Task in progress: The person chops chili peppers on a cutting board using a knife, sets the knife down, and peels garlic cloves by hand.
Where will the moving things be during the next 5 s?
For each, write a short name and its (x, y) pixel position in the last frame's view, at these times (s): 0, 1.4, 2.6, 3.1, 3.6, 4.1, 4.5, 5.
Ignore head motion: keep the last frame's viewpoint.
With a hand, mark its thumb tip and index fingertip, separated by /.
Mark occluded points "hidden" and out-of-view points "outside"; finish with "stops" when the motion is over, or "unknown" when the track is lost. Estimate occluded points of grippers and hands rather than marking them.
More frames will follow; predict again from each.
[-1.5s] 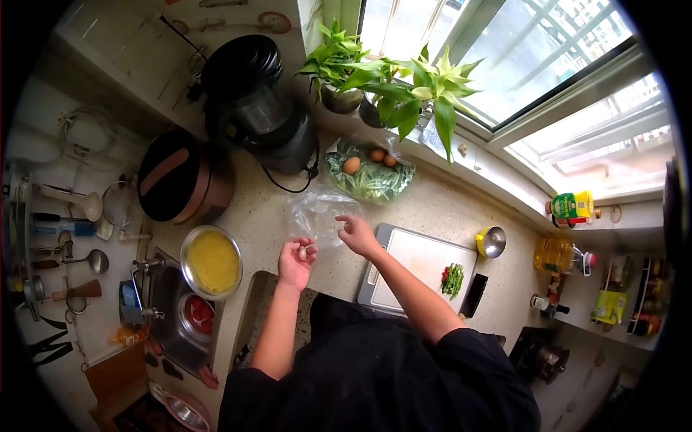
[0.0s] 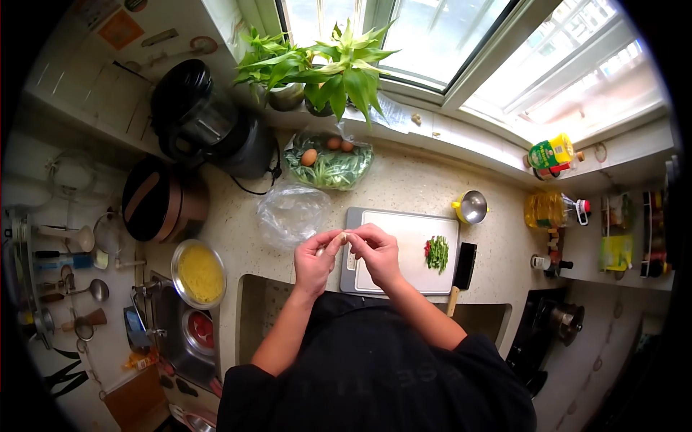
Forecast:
garlic clove: (345, 237) (327, 243) (279, 245) (300, 236) (348, 247) (376, 260) (395, 265) (396, 274)
left hand: (340, 239)/(341, 230) (317, 244)/(325, 229) (271, 243)/(278, 241) (304, 236)/(301, 226) (362, 256)/(361, 239) (388, 265)/(390, 248) (381, 250)/(400, 245) (391, 257)/(410, 260)
right hand: (349, 241)/(347, 234) (333, 240)/(332, 230) (290, 218)/(287, 210) (312, 256)/(303, 229) (353, 273)/(348, 250) (374, 280)/(379, 266) (384, 272)/(398, 269) (389, 281)/(398, 279)

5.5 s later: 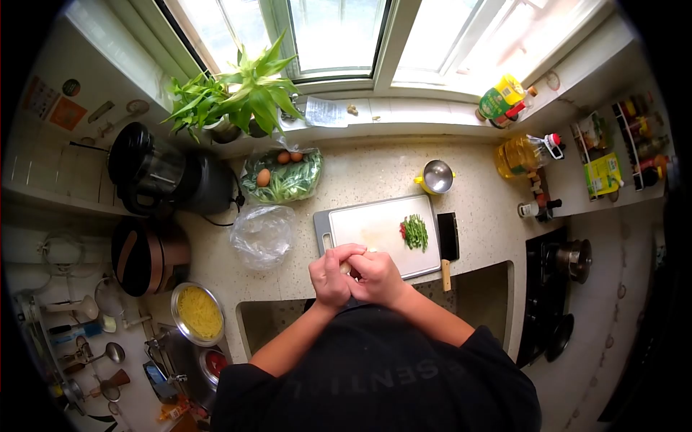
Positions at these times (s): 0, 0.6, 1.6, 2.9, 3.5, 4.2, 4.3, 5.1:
garlic clove: (346, 267) hidden (356, 269) (343, 261) (342, 259) (337, 243) (341, 242) (347, 242)
left hand: (329, 251)/(356, 251) (330, 252)/(353, 248) (350, 269)/(355, 270) (343, 265)/(338, 257) (340, 258)/(336, 248) (339, 248)/(334, 237) (341, 248)/(338, 239) (346, 249)/(340, 239)
right hand: (344, 275)/(351, 270) (341, 273)/(348, 270) (352, 281)/(353, 264) (350, 266)/(347, 258) (347, 256)/(349, 254) (356, 242)/(355, 241) (359, 240)/(358, 239) (355, 245)/(349, 242)

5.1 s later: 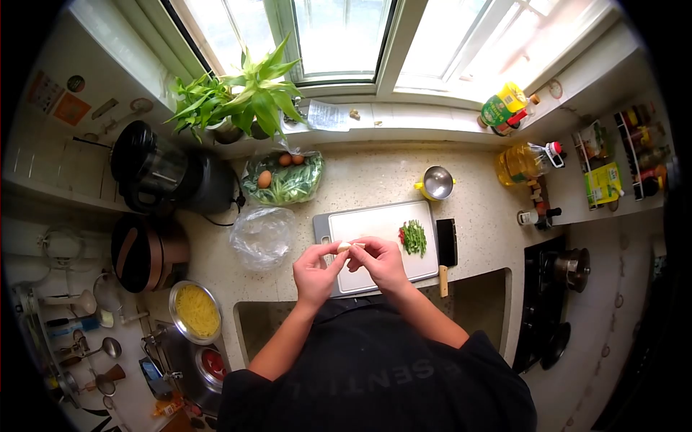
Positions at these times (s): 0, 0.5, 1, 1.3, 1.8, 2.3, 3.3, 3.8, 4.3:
garlic clove: (345, 246) (349, 251) (344, 250) (341, 251) (335, 248) (333, 245) (302, 245) (273, 246) (272, 243)
left hand: (343, 253)/(338, 243) (341, 253)/(347, 250) (340, 256)/(338, 247) (337, 253)/(338, 243) (325, 244)/(336, 242) (327, 246)/(332, 238) (295, 248)/(300, 238) (270, 250)/(271, 244) (268, 246)/(269, 241)
right hand: (353, 250)/(347, 246) (357, 250)/(353, 252) (350, 251)/(351, 251) (346, 251)/(346, 252) (348, 243)/(346, 245) (339, 253)/(343, 244) (314, 254)/(313, 245) (281, 248)/(282, 248) (278, 245)/(279, 240)

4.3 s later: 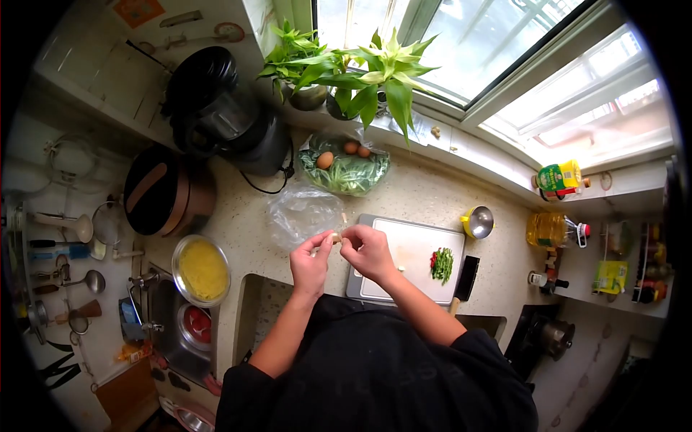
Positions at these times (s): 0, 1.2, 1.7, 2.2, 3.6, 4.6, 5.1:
garlic clove: (335, 238) (305, 222) (301, 215) (301, 217) (296, 212) (295, 210) (289, 211)
left hand: (330, 239)/(330, 234) (305, 222)/(309, 217) (296, 218)/(304, 214) (298, 217)/(305, 212) (299, 219)/(299, 213) (296, 216)/(297, 211) (284, 214)/(291, 210)
right hand: (344, 242)/(346, 237) (307, 230)/(316, 223) (305, 222)/(308, 219) (308, 220)/(313, 217) (317, 212)/(318, 212) (305, 211)/(307, 210) (307, 204)/(308, 203)

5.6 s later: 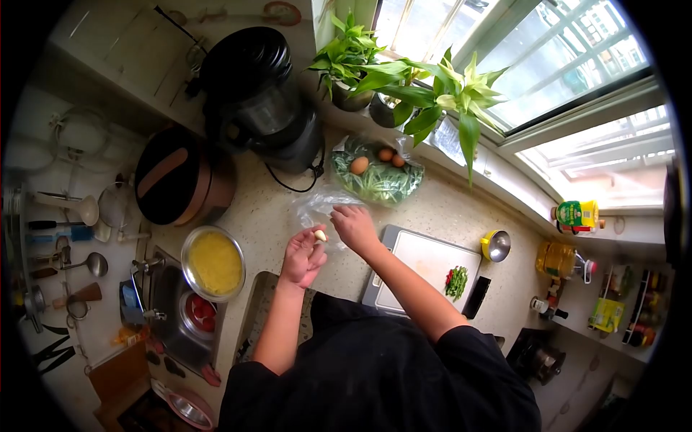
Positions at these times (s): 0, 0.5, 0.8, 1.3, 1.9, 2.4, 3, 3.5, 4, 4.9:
garlic clove: (320, 235) (332, 251) (325, 247) (417, 281) (431, 292) (447, 305) (447, 305) (447, 305) (447, 305) hidden
garlic clove: hidden hidden hidden hidden (399, 284) (398, 298) (401, 306) (411, 306) (410, 308) (419, 303)
left hand: (307, 235)/(321, 227) (319, 255)/(327, 242) (317, 249)/(323, 240) (385, 272)/(385, 267) (401, 285)/(396, 264) (396, 298)/(391, 263) (396, 299)/(400, 270) (400, 287)/(431, 298) (404, 288)/(427, 303) (413, 303)/(415, 298)
right hand: (333, 222)/(333, 214) (330, 227)/(324, 218) (342, 237)/(335, 223) (415, 281)/(420, 278) (420, 292)/(426, 279) (399, 310)/(404, 288) (395, 318)/(401, 297) (404, 311)/(410, 305) (405, 313)/(408, 304) (416, 314)/(425, 304)

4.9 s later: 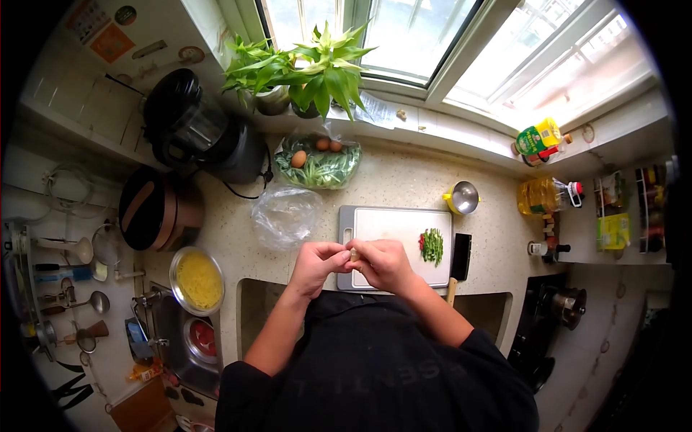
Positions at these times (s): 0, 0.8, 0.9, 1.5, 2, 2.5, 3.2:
garlic clove: (353, 253) (353, 251) (353, 251) (354, 250) (354, 254) (348, 255) (335, 260)
left hand: (347, 253)/(352, 251) (351, 258)/(354, 255) (355, 260)/(356, 257) (348, 251)/(352, 243) (349, 257)/(349, 248) (341, 253)/(345, 243) (326, 257)/(336, 250)
right hand: (350, 263)/(354, 250) (353, 265)/(358, 258) (352, 266)/(356, 258) (357, 261)/(355, 240) (358, 252)/(358, 252) (353, 256)/(354, 252) (338, 254)/(343, 255)

